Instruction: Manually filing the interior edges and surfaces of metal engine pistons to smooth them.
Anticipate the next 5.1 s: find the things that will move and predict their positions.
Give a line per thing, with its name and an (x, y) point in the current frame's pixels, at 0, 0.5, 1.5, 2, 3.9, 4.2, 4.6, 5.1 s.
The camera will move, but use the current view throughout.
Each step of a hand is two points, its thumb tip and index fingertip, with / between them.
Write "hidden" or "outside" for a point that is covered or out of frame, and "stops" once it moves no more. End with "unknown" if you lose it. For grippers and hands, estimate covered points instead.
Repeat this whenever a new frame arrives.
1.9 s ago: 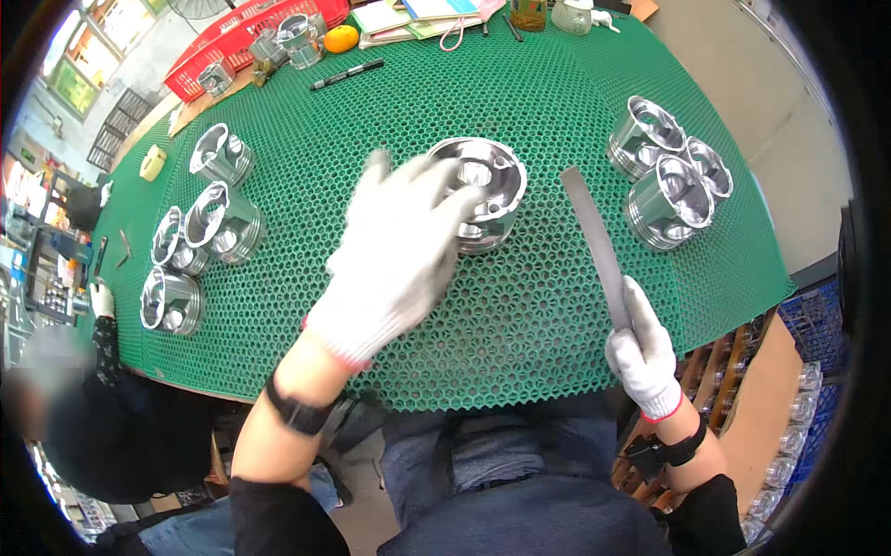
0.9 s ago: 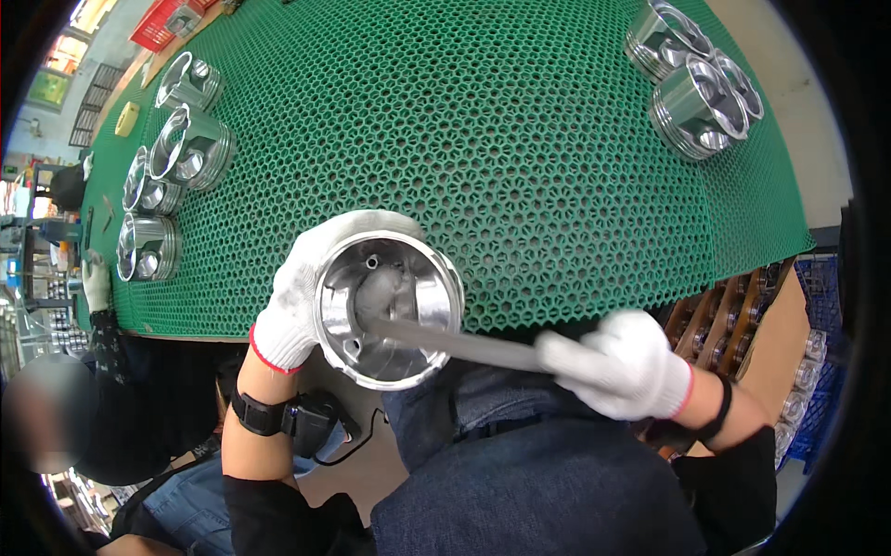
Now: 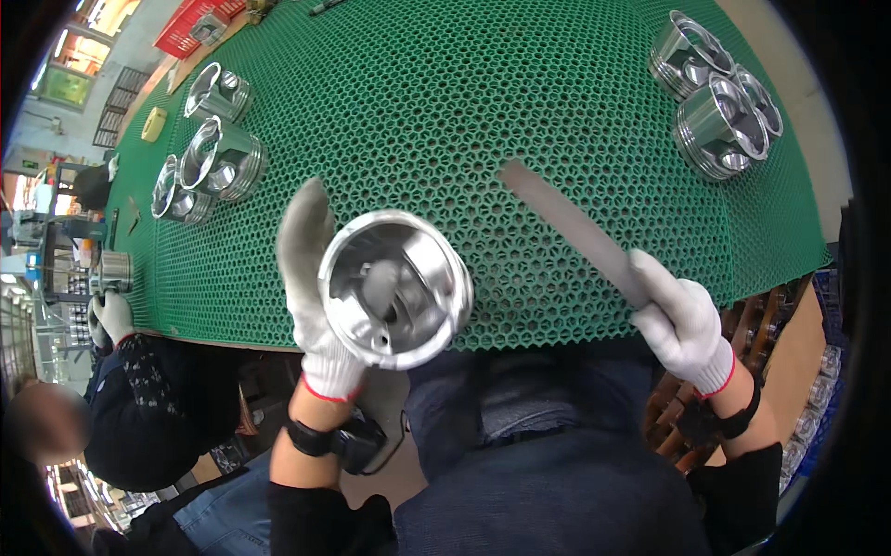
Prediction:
flat metal file: (578, 231) (586, 313) (461, 282) (656, 184) (595, 314) (524, 268) (433, 291) (438, 237)
shiny metal piston: (395, 289) (435, 291) (430, 308) (326, 261) hidden hidden hidden hidden
shiny metal piston: (721, 128) (721, 128) (721, 128) (721, 128) (721, 128) (457, 270) (436, 307) (440, 313)
left hand: (408, 259)/(314, 180) (383, 312)/(345, 251) (443, 266)/(453, 233) (273, 230)/(293, 206) (394, 308)/(388, 246) (472, 270)/(462, 194) (469, 247)/(487, 234) (468, 289)/(464, 250)
right hand: (640, 316)/(632, 250) (644, 387)/(642, 340) (576, 317)/(529, 274) (679, 283)/(668, 251) (653, 371)/(655, 322) (602, 329)/(578, 271) (584, 345)/(549, 305) (590, 319)/(553, 275)

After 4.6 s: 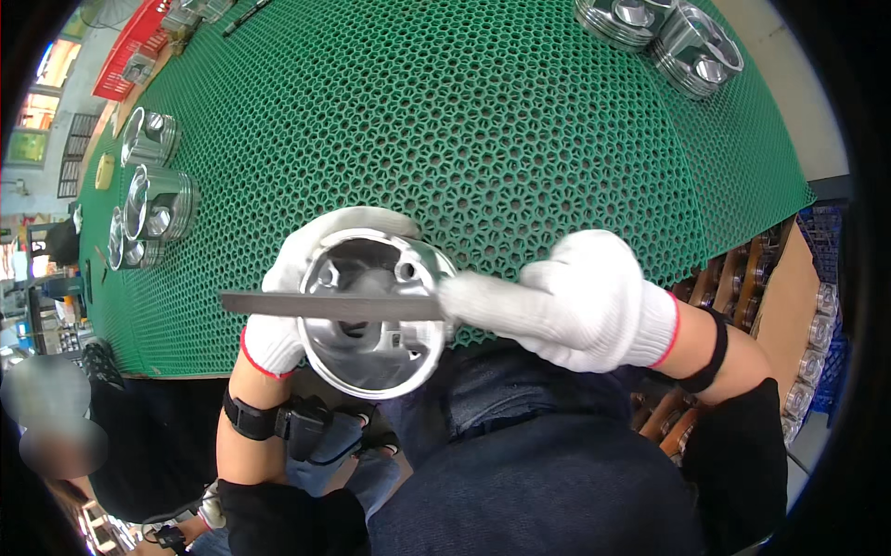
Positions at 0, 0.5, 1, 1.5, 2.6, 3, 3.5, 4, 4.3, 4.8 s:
flat metal file: (348, 306) (354, 246) (564, 249) (536, 338) (555, 98) (538, 70) (590, 138) (486, 310) (439, 291) (491, 88)
shiny metal piston: (376, 311) (381, 320) (354, 268) (374, 316) (451, 208) (442, 198) (424, 231) (385, 300) (374, 325) (369, 331)
left hand: (373, 257)/(403, 234) (393, 294)/(391, 251) (386, 358)/(265, 243) (343, 312)/(316, 244) (414, 214)/(415, 187) (421, 221)/(412, 181) (411, 251)/(397, 204) (385, 294)/(377, 222) (393, 308)/(388, 250) (340, 303)/(327, 235)
right hand: (526, 337)/(472, 304) (537, 304)/(482, 266) (614, 336)/(605, 285) (616, 402)/(600, 362) (578, 146)/(552, 103) (587, 138)/(573, 88) (584, 171)/(555, 101) (574, 351)/(533, 308) (529, 334)/(465, 274) (579, 193)/(549, 120)

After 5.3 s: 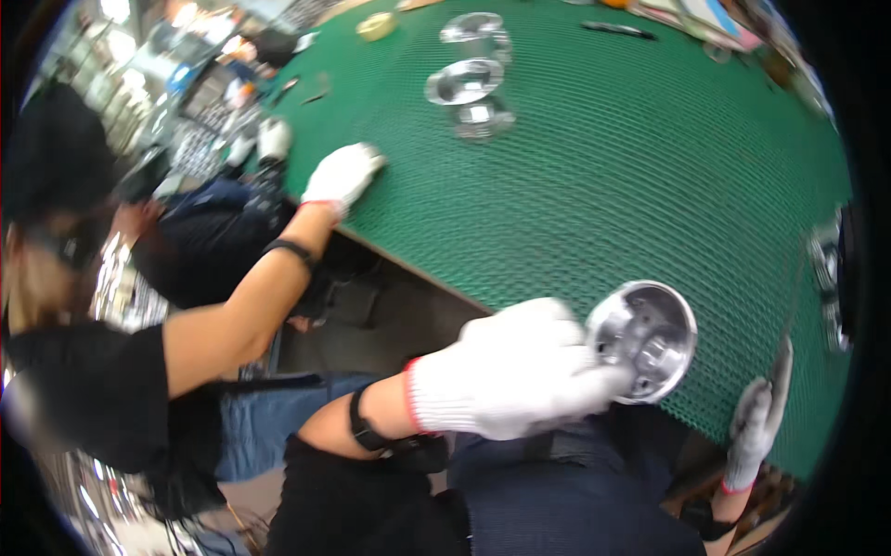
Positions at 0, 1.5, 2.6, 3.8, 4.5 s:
flat metal file: (789, 320) (778, 303) hidden (728, 409) (636, 396)
shiny metal piston: (640, 342) (427, 145) (425, 101) stops
shiny metal piston: (837, 322) (837, 322) (837, 322) (620, 326) (566, 329)
left hand: (576, 398)/(606, 371) (447, 182)/(438, 167) (574, 297)/(588, 277) (610, 313)/(615, 257) (640, 323)/(653, 294)

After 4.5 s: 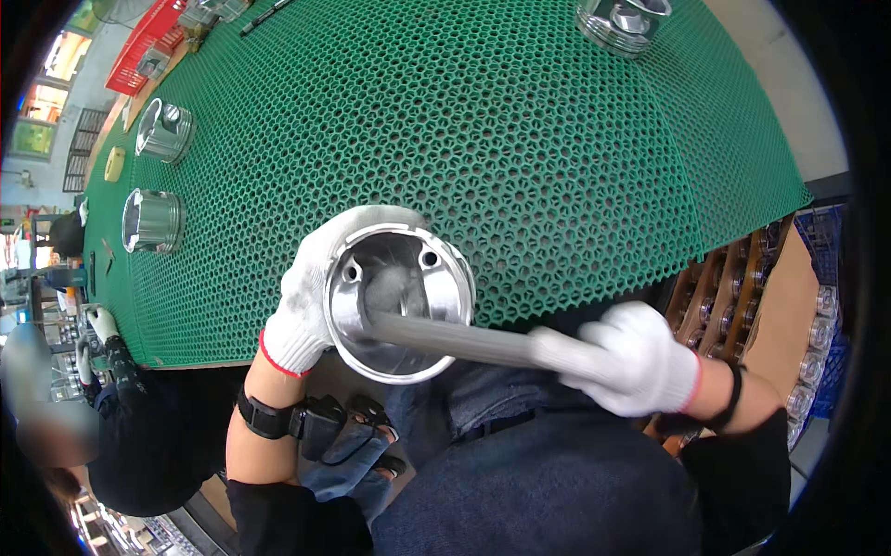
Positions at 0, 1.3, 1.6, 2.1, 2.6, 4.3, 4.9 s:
flat metal file: (459, 342) (568, 162) (593, 117) (575, 144) (514, 267) (550, 120) (727, 31)
shiny metal piston: (400, 302) (347, 259) (407, 189) (399, 233) (392, 285) (177, 262) (131, 269)
left hand: (398, 277)/(408, 228) (327, 254)/(240, 217) (403, 289)/(274, 215) (357, 282)/(318, 228) (392, 271)/(375, 211) (169, 260)/(166, 240) (299, 294)/(279, 267)
right hand: (554, 371)/(510, 340) (620, 271)/(601, 203) (644, 208)/(630, 159) (622, 255)/(607, 189) (598, 334)/(574, 280) (589, 220)/(577, 148) (719, 50)/(695, 43)

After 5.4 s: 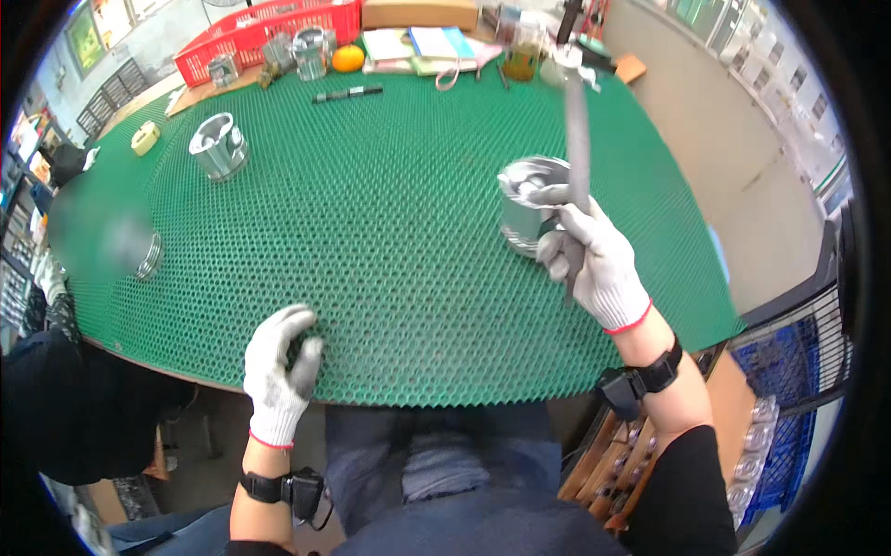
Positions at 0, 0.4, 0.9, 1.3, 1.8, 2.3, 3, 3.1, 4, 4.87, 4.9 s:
flat metal file: (578, 146) (547, 283) (469, 410) (446, 396) (396, 304) (536, 271) (485, 321) (483, 379) (377, 349) (421, 402) (445, 413)
shiny metal piston: (536, 206) (385, 337) (383, 360) (382, 371) (381, 362) (393, 315) (398, 346) (399, 349) (380, 367) (378, 381) (377, 381)
left hand: (313, 343)/(308, 315) (363, 347)/(349, 296) (384, 342)/(384, 305) (403, 352)/(401, 320) (396, 338)/(404, 309) (399, 373)/(332, 276) (382, 347)/(373, 296) (400, 346)/(393, 298) (394, 334)/(404, 318) (398, 350)/(404, 326) (398, 352)/(405, 327)
right hand: (572, 211)/(546, 195) (556, 368)/(540, 336) (526, 451)/(509, 414) (507, 420)/(479, 384) (478, 361)/(456, 310) (564, 325)/(563, 287) (542, 392)/(532, 348) (538, 424)/(522, 377) (480, 382)/(446, 345) (485, 430)/(462, 383) (492, 438)/(470, 391)

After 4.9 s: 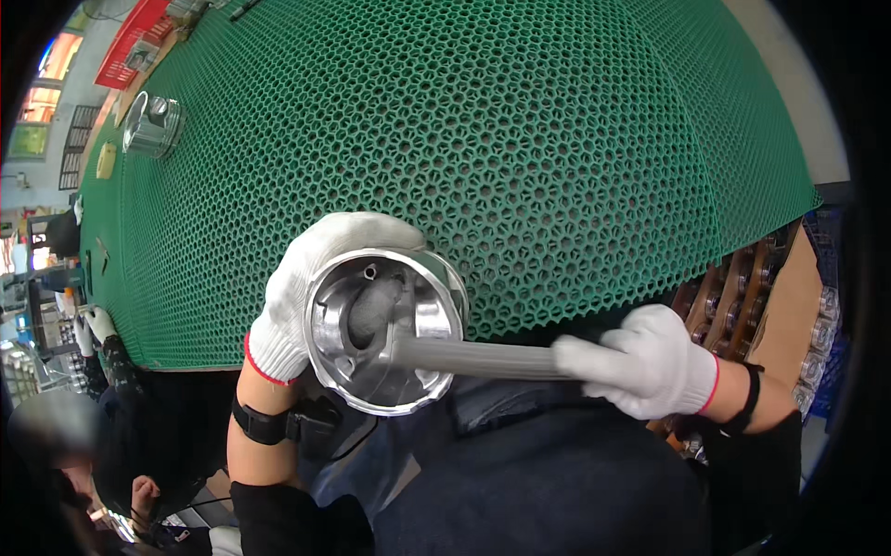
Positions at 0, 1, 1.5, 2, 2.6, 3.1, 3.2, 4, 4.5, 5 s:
flat metal file: (484, 359) (407, 236) (557, 100) (614, 54) (614, 64) (610, 65) (609, 64) (651, 96) (659, 108) (659, 108)
shiny metal piston: (386, 329) (391, 329) (406, 314) (406, 314) (418, 307) (118, 248) (117, 262) hidden hidden hidden
left hand: (402, 285)/(407, 241) (405, 292)/(402, 227) (353, 380)/(329, 315) (405, 425)/(402, 385) (393, 372)/(405, 343) (133, 236)/(124, 238) (127, 239)/(111, 238) (327, 289)/(305, 257) (537, 343)/(538, 280) (539, 317)/(532, 260)
right hand: (554, 380)/(514, 326) (534, 334)/(509, 235) unknown

